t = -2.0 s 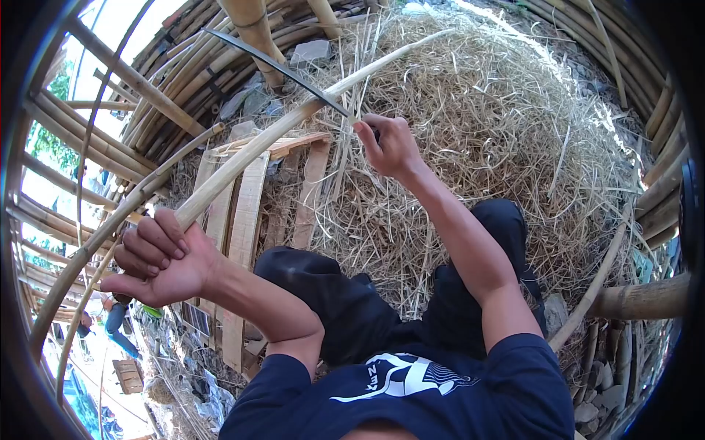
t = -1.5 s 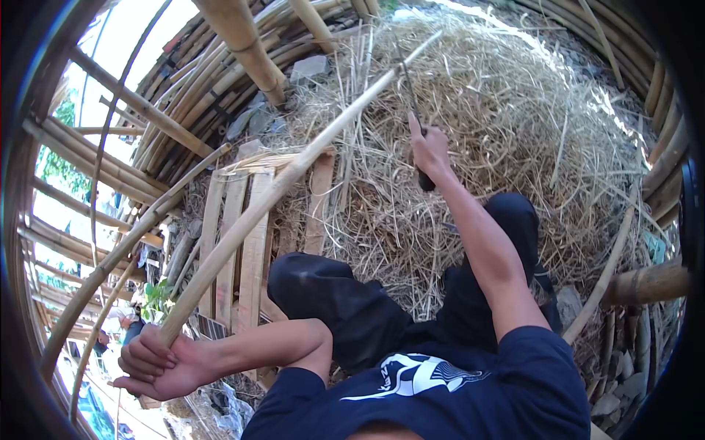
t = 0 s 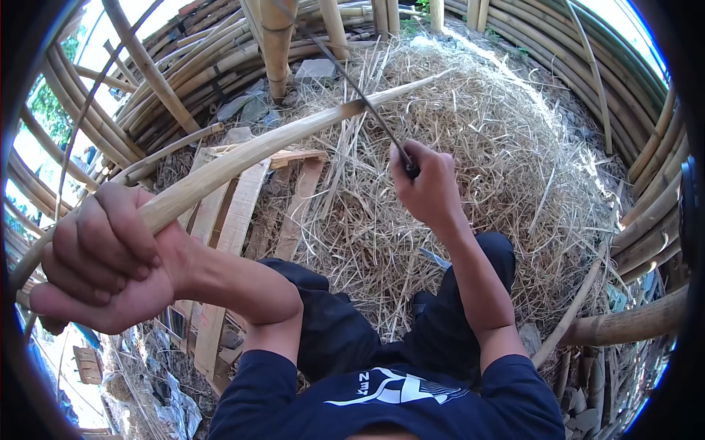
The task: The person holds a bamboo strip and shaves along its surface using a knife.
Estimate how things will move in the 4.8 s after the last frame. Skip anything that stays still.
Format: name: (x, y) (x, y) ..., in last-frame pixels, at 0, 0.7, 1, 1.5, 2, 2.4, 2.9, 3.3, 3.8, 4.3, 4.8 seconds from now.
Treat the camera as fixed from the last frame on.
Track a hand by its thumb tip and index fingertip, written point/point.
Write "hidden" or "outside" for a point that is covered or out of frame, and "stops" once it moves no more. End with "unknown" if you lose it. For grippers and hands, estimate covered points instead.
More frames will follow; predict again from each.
long pale bamboo strip: (300, 129) (304, 124) (309, 122) (321, 119) (328, 117) (334, 121) (345, 113) (342, 115) (340, 118) (344, 117) (346, 121)
long knife with dark handle: (355, 88) (354, 87) (349, 86) (352, 87) (342, 85) (369, 85) (362, 90) (347, 83) (363, 83) (376, 85) (382, 87)
left hand: (40, 300)/(104, 300) (44, 263)/(102, 287) (42, 265)/(103, 285) (46, 257)/(110, 284) (50, 237)/(113, 272) (48, 258)/(114, 289) (48, 253)/(112, 284) (52, 243)/(114, 277) (49, 267)/(115, 292) (49, 270)/(114, 293) (50, 278)/(116, 307)
right hand: (400, 153)/(406, 166) (397, 160)/(402, 172) (395, 164)/(399, 173) (392, 164)/(398, 173) (392, 167)/(399, 174) (405, 159)/(410, 167) (401, 163)/(406, 170) (396, 167)/(402, 174) (402, 159)/(406, 166) (407, 157)/(409, 163) (411, 153)/(411, 159)

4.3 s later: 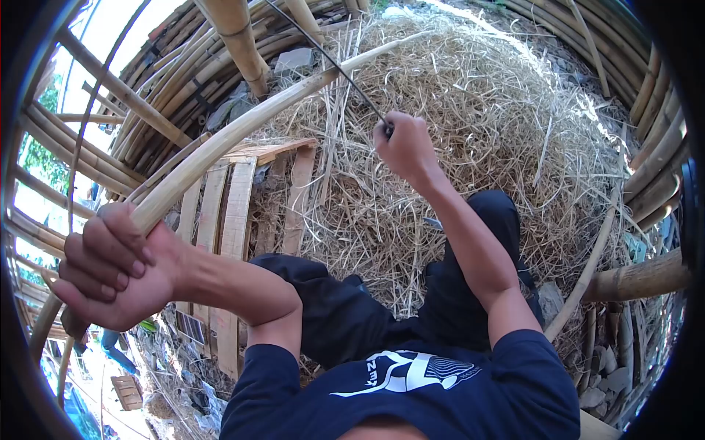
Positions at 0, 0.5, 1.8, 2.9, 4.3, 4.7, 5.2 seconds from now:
long pale bamboo strip: (275, 104) (276, 108) (281, 107) (284, 116) (310, 113) (277, 128) (270, 122)
long knife with dark handle: (333, 63) (341, 63) (333, 69) (372, 62) (382, 69) (351, 76) (313, 82)
left hand: (54, 291)/(107, 302) (56, 298)/(109, 313) (53, 302)/(102, 313) (62, 353)/(104, 354) (71, 384)/(111, 390) (67, 369)/(102, 377) (60, 338)/(103, 351)
right hand: (380, 128)/(384, 133) (384, 123)/(387, 129) (374, 130)/(376, 138) (389, 120)/(391, 127) (404, 130)/(406, 141) (377, 137)/(379, 143) (345, 145)/(357, 161)

